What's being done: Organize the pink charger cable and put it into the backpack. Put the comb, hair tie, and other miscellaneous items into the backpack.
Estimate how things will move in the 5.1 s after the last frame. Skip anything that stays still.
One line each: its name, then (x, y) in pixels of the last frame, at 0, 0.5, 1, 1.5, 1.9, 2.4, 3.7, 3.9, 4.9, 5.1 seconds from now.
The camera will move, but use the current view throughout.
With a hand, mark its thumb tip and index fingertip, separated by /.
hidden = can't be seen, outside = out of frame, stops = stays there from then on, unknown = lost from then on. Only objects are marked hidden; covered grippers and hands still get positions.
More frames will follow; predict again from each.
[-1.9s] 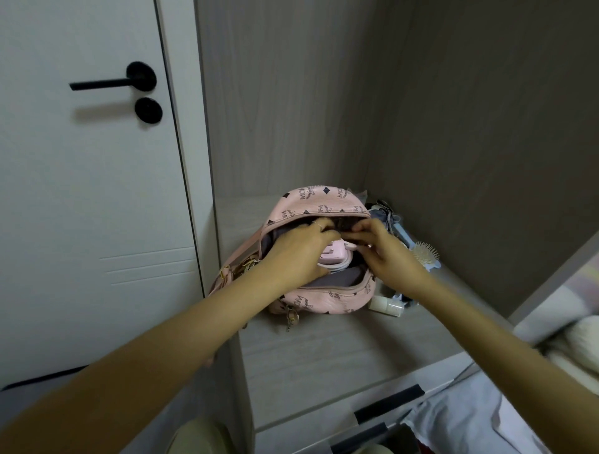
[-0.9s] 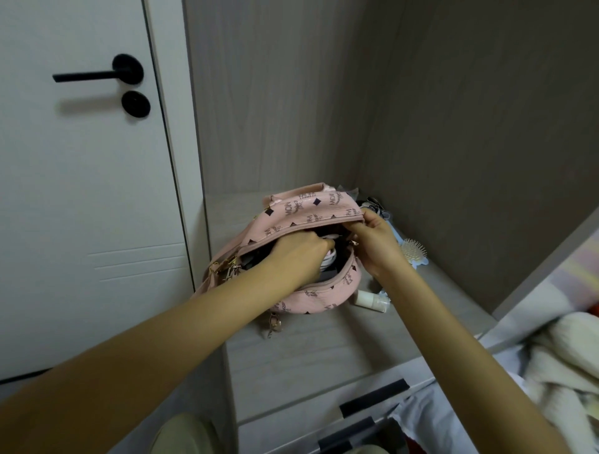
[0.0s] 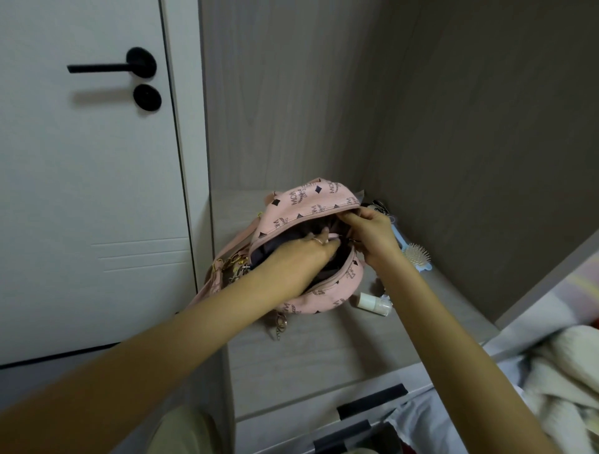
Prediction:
pink charger with coiled cable: (329, 238) (326, 242) (335, 234) (330, 238) (324, 242) (321, 247) (319, 258) stops
light blue ruffled hair band: (389, 289) (389, 289) (389, 289) (389, 289) (389, 289) (389, 289) (389, 289) (397, 273) (328, 252) (317, 242)
left hand: (310, 253)/(334, 230) (304, 257)/(325, 239) (322, 251)/(335, 227) (333, 246)/(340, 233) (315, 259)/(334, 236) (300, 274)/(311, 256) (265, 271)/(278, 200) (264, 278)/(281, 202) (229, 242)/(252, 237) (241, 246)/(267, 216)
right hand: (339, 213)/(336, 213) (336, 212)/(334, 211) (342, 215)/(338, 210) (344, 215)/(338, 217) (344, 215)/(340, 221) (342, 215)/(333, 220) (350, 277)/(339, 270) (385, 276)/(390, 258) (353, 265)/(354, 238) (336, 240)/(348, 225)

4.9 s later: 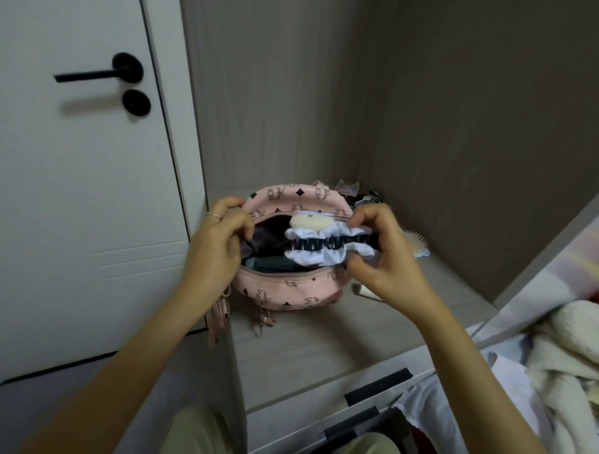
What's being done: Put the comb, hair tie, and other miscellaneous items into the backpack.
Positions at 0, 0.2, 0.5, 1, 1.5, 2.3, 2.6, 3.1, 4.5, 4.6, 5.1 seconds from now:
pink patterned backpack: (292, 249) (291, 248) (293, 248) (294, 256) (295, 255) (292, 263) (294, 258) (297, 260) (300, 252) stops
light blue ruffled hair band: (323, 242) (312, 233) (285, 257) (274, 267) (256, 267) (259, 270) (255, 263) (276, 267) (284, 270) stops
light blue hairbrush: (415, 243) (415, 243) (415, 243) (415, 243) (415, 243) (415, 243) (415, 243) (415, 243) (415, 243) (415, 243) (404, 236)
left hand: (227, 240)/(250, 234) (240, 243)/(263, 212) (263, 263)/(267, 206) (259, 266)/(266, 212) (234, 259)/(269, 212) (253, 306)/(270, 216) (273, 274)/(272, 205) (273, 282)/(273, 206) (270, 266)/(275, 214) stops
right hand: (350, 254)/(349, 228) (332, 230)/(343, 215) (303, 238)/(301, 239) (295, 263)/(284, 253) (275, 255)/(262, 249) (288, 277)/(283, 269) (284, 274)/(279, 264) (303, 291)/(282, 256) (365, 255)/(348, 259) (366, 253)/(348, 254) (402, 251)/(418, 238)

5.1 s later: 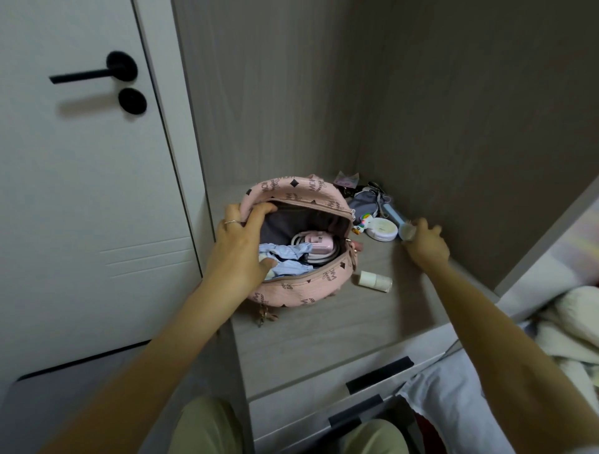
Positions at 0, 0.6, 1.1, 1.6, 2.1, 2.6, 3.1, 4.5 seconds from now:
pink patterned backpack: (296, 242) (296, 241) (294, 248) (295, 259) (292, 252) (293, 255) (292, 254) (291, 240)
light blue hairbrush: (403, 226) (408, 197) (323, 259) (301, 278) (293, 272) (305, 275) (315, 271) (316, 258)
left hand: (271, 260)/(271, 208) (274, 260)/(271, 208) (263, 268)/(271, 212) (263, 267)/(268, 217) (265, 263)/(268, 212) (263, 268)/(266, 217) (265, 273)/(265, 218) (265, 259)/(266, 206)
right hand: (402, 241)/(418, 228) (407, 217)/(416, 201) (343, 258)/(320, 239) (326, 269)/(307, 252) (324, 274)/(310, 266) (331, 304)/(323, 304) (330, 296)/(308, 283) (363, 204)/(359, 198)

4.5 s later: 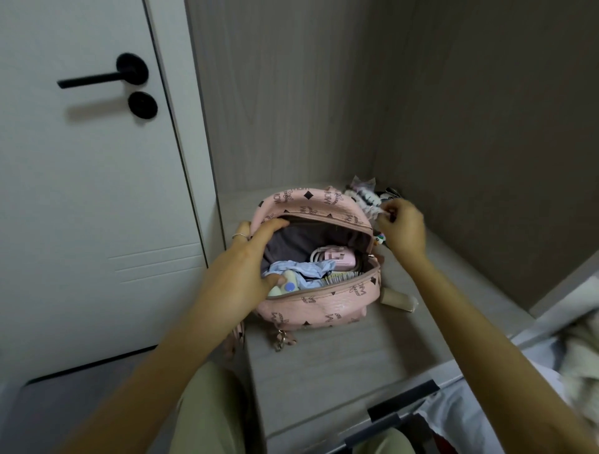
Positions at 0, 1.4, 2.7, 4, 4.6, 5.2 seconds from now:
pink patterned backpack: (313, 258) (315, 257) (314, 255) (312, 254) (316, 246) (316, 246)
white polka-dot hair band: (367, 200) (316, 255) (317, 256) (322, 255) (326, 241) (326, 241)
left hand: (285, 279)/(286, 222) (309, 255)/(295, 230) (294, 256)/(301, 230) (299, 255)/(286, 208) (301, 238)/(290, 200) (300, 239)/(289, 202)
right hand: (386, 216)/(382, 209) (370, 284)/(341, 254) (384, 278)/(338, 239) (378, 281)/(344, 250) (363, 199)/(356, 186) (361, 207)/(359, 205)

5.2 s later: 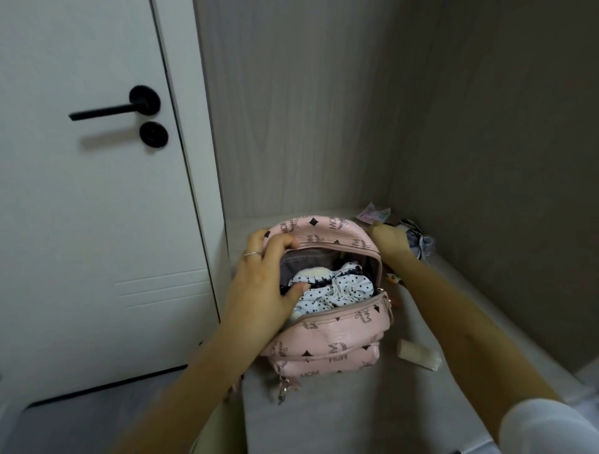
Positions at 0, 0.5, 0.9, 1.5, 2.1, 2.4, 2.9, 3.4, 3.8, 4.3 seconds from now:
pink patterned backpack: (324, 295) (322, 298) (317, 311) (318, 317) (315, 328) (315, 330) (320, 343) (321, 349) (327, 338) (332, 330)
bunch of keys with black fob: (379, 226) (390, 226) (363, 265) (290, 314) (307, 334) (314, 331) (319, 366) (305, 385) (313, 367) hidden
gray fabric pouch: (413, 240) (413, 240) (413, 240) (413, 240) (413, 240) (413, 240) (413, 240) (413, 240) (413, 240) (403, 249)
left hand: (306, 284)/(296, 244) (306, 289)/(294, 245) (291, 326)/(298, 263) (259, 309)/(290, 264) (290, 332)/(292, 272) (271, 312)/(290, 277) (293, 355)/(294, 290) (312, 430)/(292, 290) (322, 416)/(297, 285) (325, 389)/(293, 280)
right hand: (376, 239)/(373, 237) (420, 196)/(416, 193) (393, 223)/(397, 224) (344, 327)/(308, 323) (293, 358)/(295, 327) (323, 338)/(347, 322) (343, 356)/(328, 356) (324, 388)/(329, 391) (360, 337)/(336, 366) (400, 257)/(421, 249)

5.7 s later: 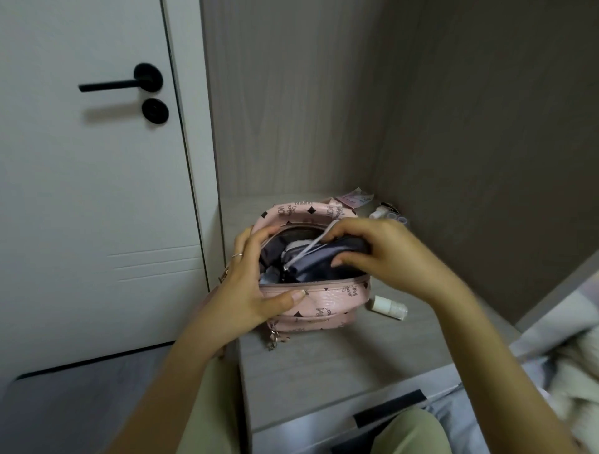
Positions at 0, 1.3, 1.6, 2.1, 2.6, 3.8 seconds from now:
pink patterned backpack: (311, 266) (308, 264) (305, 263) (305, 254) (301, 252) (315, 260)
gray fabric pouch: (323, 260) (306, 263) (303, 259) (301, 243) (313, 240) (310, 255)
left hand: (304, 294)/(281, 224) (283, 260)/(258, 199) (294, 255)/(256, 198) (294, 239)/(277, 190) (304, 244)/(313, 216) (299, 272)/(306, 222)
right hand: (331, 255)/(324, 232) (352, 232)/(349, 206) (319, 249)/(338, 202) (314, 233)/(332, 194) (333, 221)/(327, 192) (394, 250)/(405, 241)

